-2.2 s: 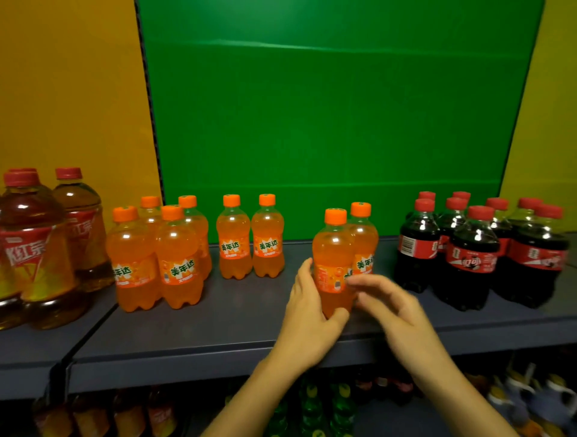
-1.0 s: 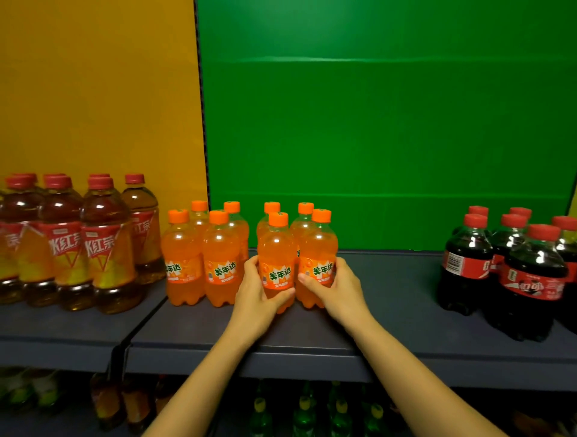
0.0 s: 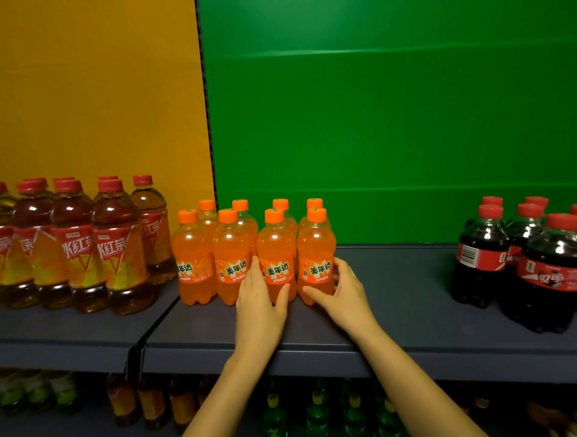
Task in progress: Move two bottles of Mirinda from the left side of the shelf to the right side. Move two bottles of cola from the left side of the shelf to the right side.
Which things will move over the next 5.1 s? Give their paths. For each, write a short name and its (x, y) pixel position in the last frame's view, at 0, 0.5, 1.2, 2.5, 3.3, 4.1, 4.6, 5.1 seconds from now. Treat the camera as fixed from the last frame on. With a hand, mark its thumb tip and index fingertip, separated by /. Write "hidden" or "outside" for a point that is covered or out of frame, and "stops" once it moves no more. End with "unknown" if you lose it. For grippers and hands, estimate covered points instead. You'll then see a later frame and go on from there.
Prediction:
small cola bottle: (481, 258) (481, 258) (481, 258) (389, 245) (385, 241) (387, 234) stops
small cola bottle: (547, 275) (547, 275) (547, 275) (430, 242) (418, 241) (416, 235) stops
small cola bottle: (485, 227) (485, 227) (485, 227) (485, 227) (485, 227) (485, 227) (479, 239) (479, 244)
small cola bottle: (520, 245) (520, 245) (520, 245) (520, 245) (520, 245) (520, 245) (525, 252) (531, 257)
left hand: (287, 281)/(252, 248) (292, 264)/(293, 255) (488, 286)/(447, 243) (405, 265)/(378, 239) (399, 260)/(372, 233) (481, 271)/(468, 244) (485, 268)/(468, 237) (490, 271)/(472, 245)
right hand: (300, 286)/(324, 255) (318, 270)/(329, 256) (554, 290)/outside (418, 263)/(431, 234) (406, 262)/(421, 231) (513, 270)/(554, 244) (508, 273)/(556, 239) (503, 270)/(559, 243)

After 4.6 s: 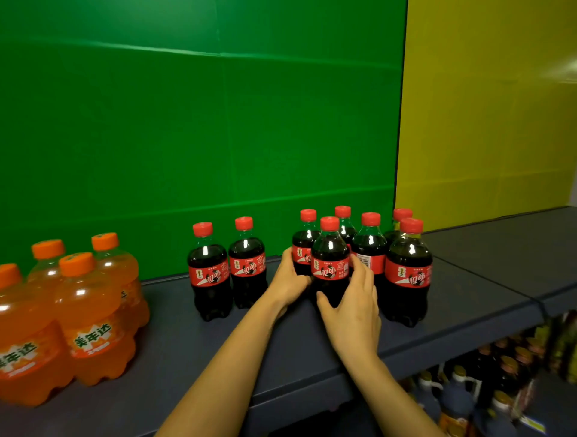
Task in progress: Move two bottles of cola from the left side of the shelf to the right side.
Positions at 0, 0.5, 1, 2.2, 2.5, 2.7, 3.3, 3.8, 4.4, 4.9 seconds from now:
small cola bottle: (307, 251) (304, 258) (287, 278) (204, 297) stops
small cola bottle: (330, 265) (334, 269) (330, 272) (253, 287) stops
small cola bottle: (345, 236) (345, 236) (345, 236) (345, 236) (345, 236) (345, 236) (345, 236) (342, 247) (323, 256) (315, 256)
small cola bottle: (369, 257) (369, 257) (369, 257) (369, 257) (369, 257) (369, 257) (369, 257) (369, 257) (356, 260) (343, 253)
left hand: (312, 280)/(300, 249) (314, 284)/(301, 258) (301, 307)/(280, 273) (216, 329)/(199, 291) (219, 328)/(191, 284) (204, 314)/(184, 282) (338, 273)/(323, 249) (346, 274)/(336, 245) (335, 274)/(301, 244) (323, 273)/(294, 251)
right hand: (319, 288)/(352, 248) (314, 286)/(354, 252) (305, 292)/(345, 256) (238, 321)/(259, 273) (237, 320)/(261, 272) (258, 303)/(275, 272) (376, 299)/(378, 266) (377, 303)/(392, 262) (357, 297)/(369, 268) (334, 280)/(354, 256)

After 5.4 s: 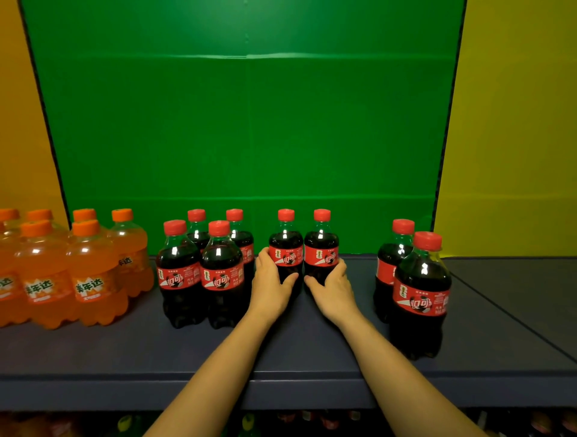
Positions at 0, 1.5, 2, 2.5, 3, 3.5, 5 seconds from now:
small cola bottle: (394, 267) (398, 272) (371, 271) (286, 276) stops
small cola bottle: (421, 296) (465, 294) (436, 289) (336, 275) (324, 271) (325, 270) (332, 274)
left hand: (296, 272)/(274, 245) (425, 304)/(385, 256) (397, 293)/(365, 259) (308, 293)/(283, 261) (304, 291)/(276, 257) (280, 311)/(250, 261) (211, 303)/(196, 251)
right hand: (305, 276)/(335, 258) (436, 317)/(470, 290) (415, 319)/(441, 282) (320, 303)/(338, 270) (309, 299)/(329, 264) (310, 300)/(334, 260) (293, 298)/(313, 254)

